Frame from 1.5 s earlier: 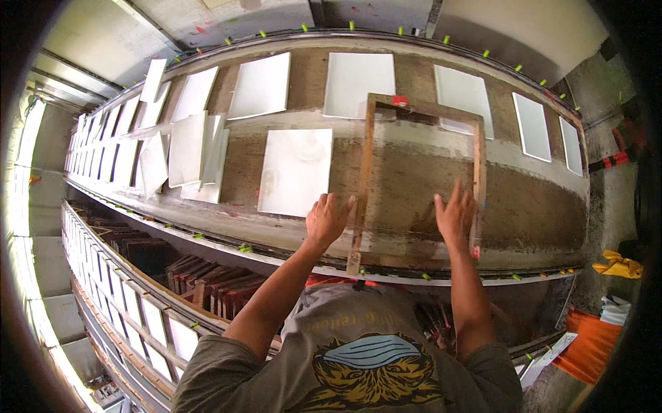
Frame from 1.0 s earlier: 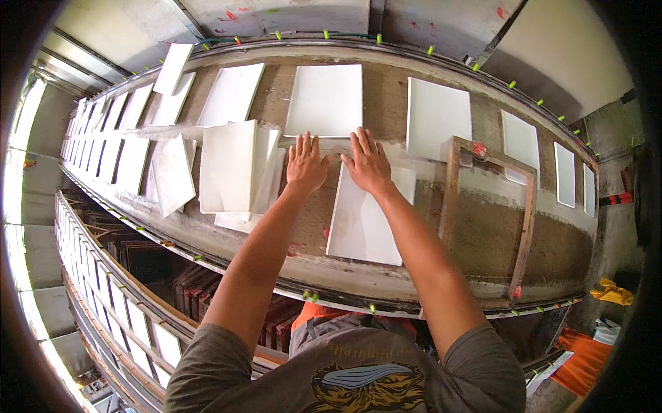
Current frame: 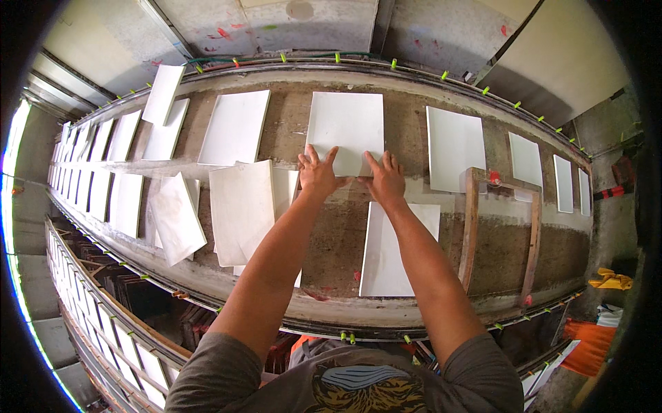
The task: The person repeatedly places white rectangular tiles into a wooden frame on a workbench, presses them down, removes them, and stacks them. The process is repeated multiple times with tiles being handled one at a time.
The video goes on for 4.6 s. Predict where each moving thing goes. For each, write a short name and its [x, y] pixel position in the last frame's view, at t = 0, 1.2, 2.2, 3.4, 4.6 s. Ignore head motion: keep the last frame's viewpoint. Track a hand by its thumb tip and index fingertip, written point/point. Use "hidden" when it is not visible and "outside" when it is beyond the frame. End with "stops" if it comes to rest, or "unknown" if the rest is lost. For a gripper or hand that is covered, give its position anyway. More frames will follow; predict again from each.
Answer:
wooden screen frame: [502, 241] [502, 241] [502, 241] [502, 241] [478, 242]
white rectangular tile: [242, 212] [242, 212] [238, 217] [512, 237] [520, 245]
stack of white tiles: [286, 194] hidden [286, 198] [256, 223] [256, 223]
left hand: [351, 181]/[334, 148] [351, 168]/[326, 128] [219, 216]/[218, 213] [470, 265]/[462, 254] [445, 271]/[437, 257]
right hand: [361, 179]/[369, 152] [352, 154]/[361, 130] [296, 201]/[302, 195] [521, 230]/[517, 221] [528, 235]/[530, 230]

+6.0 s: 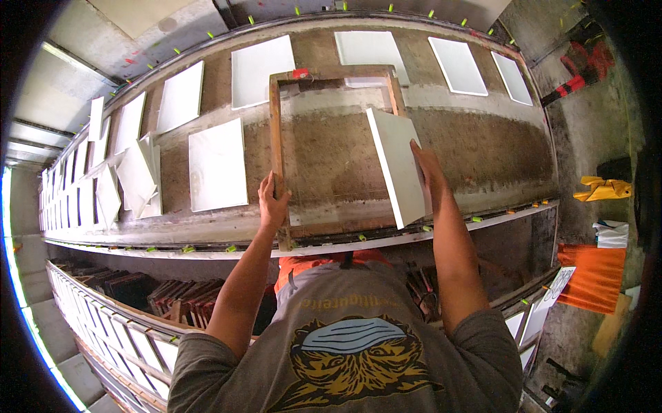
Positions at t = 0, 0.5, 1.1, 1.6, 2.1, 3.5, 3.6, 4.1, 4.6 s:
white rectangular tile: [397, 167] [352, 147] [334, 149] [332, 150] [331, 151] stops
left hand: [289, 194]/[272, 171] [293, 197]/[275, 176] [293, 194]/[275, 172] [293, 193]/[276, 171] [293, 194]/[276, 172] [297, 193]/[276, 172] [305, 192]/[283, 169] [324, 204]/[317, 177] [322, 197]/[318, 175]
right hand: [411, 142]/[407, 152] [374, 130]/[394, 116] [352, 129]/[369, 115] [351, 131]/[368, 118] [349, 133]/[367, 119] [344, 140]/[362, 122] [337, 145]/[353, 122] [323, 164]/[326, 139] [321, 155]/[323, 132]

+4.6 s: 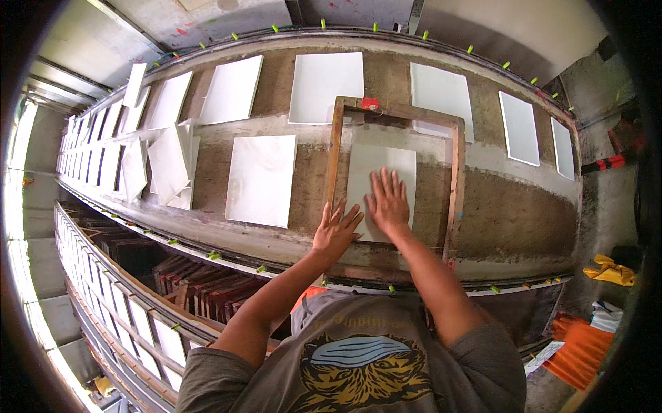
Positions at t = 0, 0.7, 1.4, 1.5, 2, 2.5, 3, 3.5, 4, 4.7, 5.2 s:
wooden screen frame: [395, 190] [395, 190] [395, 190] [395, 190] [391, 193] [396, 191] [437, 191] [478, 201] [484, 207] stops
left hand: [360, 235]/[362, 212] [359, 236]/[362, 213] [359, 233]/[361, 213] [357, 231]/[359, 212] [324, 219]/[314, 214] [327, 206]/[315, 209] [371, 207]/[357, 205] [432, 220]/[414, 219] [441, 230]/[425, 235] stops
right hand: [370, 192]/[378, 169] [378, 175]/[388, 149] [387, 194]/[401, 169] [399, 196]/[413, 172] [442, 224]/[462, 210] [449, 225]/[468, 210] [490, 226]/[507, 212] [516, 226]/[529, 213] [515, 229]/[528, 217] stops

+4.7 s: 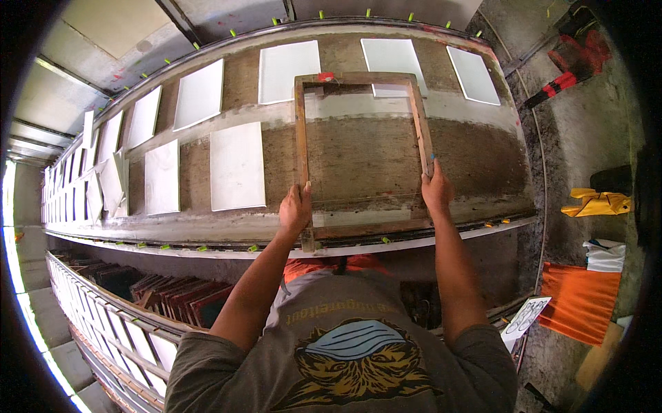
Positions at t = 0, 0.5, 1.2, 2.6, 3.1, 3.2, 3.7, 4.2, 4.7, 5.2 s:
stained white rectangular tile: [94, 196] [94, 196] [94, 196] [94, 196] [94, 196] [96, 200] [103, 193] [85, 192] [93, 179] [119, 167]
left hand: [309, 186]/[301, 192] [308, 188]/[300, 191] [290, 193]/[283, 193] [133, 206]/[131, 206] [113, 204]/[110, 209] [109, 208]/[112, 216] [111, 202]/[124, 204] [99, 204]/[100, 202] [105, 202]/[108, 196] [117, 198]/[120, 199]
right hand: [426, 174]/[439, 159] [425, 174]/[438, 159] [393, 166]/[406, 145] [147, 202]/[147, 184] [133, 189]/[145, 172] [134, 189]/[146, 172] [139, 186]/[151, 173] [124, 191]/[137, 179] [139, 190]/[146, 179] [133, 167]/[146, 164]

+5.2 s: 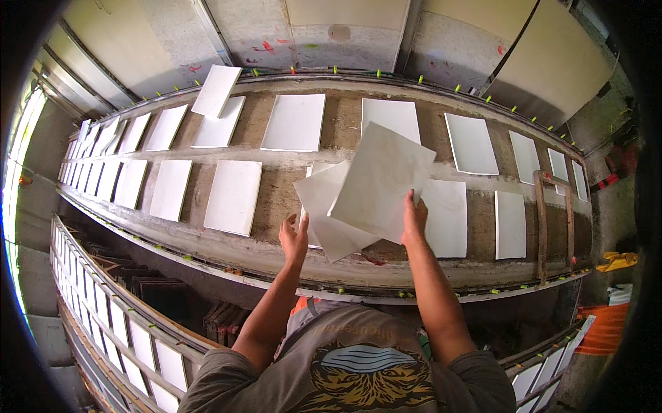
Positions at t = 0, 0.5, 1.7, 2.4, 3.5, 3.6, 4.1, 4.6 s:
stained white rectangular tile: [382, 183] [359, 227] [438, 208] [488, 230] [561, 215] [564, 218] [564, 224] [570, 221]
stack of white tiles: [331, 212] [320, 197] [370, 204] [438, 204] [481, 204] [478, 204] [501, 216] [518, 217]
left hand: [306, 218]/[298, 218] [305, 213]/[305, 224] [343, 217]/[347, 206] [436, 234]/[433, 228] [480, 235]/[468, 225] [478, 236]/[466, 225] [497, 232]/[482, 222] [554, 227]/[546, 220]
right hand: [404, 191]/[405, 191] [377, 231]/[382, 227] [453, 226]/[445, 222] [491, 244]/[489, 234] [561, 226]/[559, 226] [565, 226]/[562, 226] [566, 234]/[563, 233] [560, 227]/[566, 218]

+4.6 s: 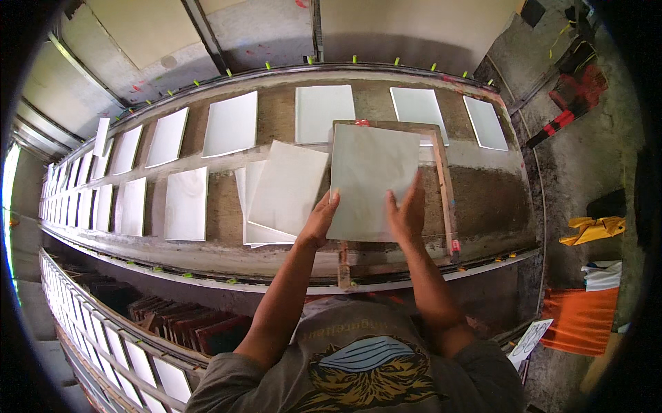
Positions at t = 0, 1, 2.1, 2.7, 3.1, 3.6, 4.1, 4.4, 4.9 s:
stained white rectangular tile: [373, 183] [406, 168] [389, 191] [396, 180] [393, 169] [397, 171] [387, 195] [384, 196] [381, 197]
left hand: [344, 197]/[347, 188] [348, 197]/[334, 192] [344, 212]/[327, 201] stops
right hand: [385, 196]/[408, 179] [436, 171]/[439, 166] [416, 184]/[420, 182] [421, 186]/[420, 188] [412, 175]/[424, 155] [420, 163]/[426, 147] [412, 202]/[423, 194] [408, 205]/[419, 198] [406, 207]/[416, 200]

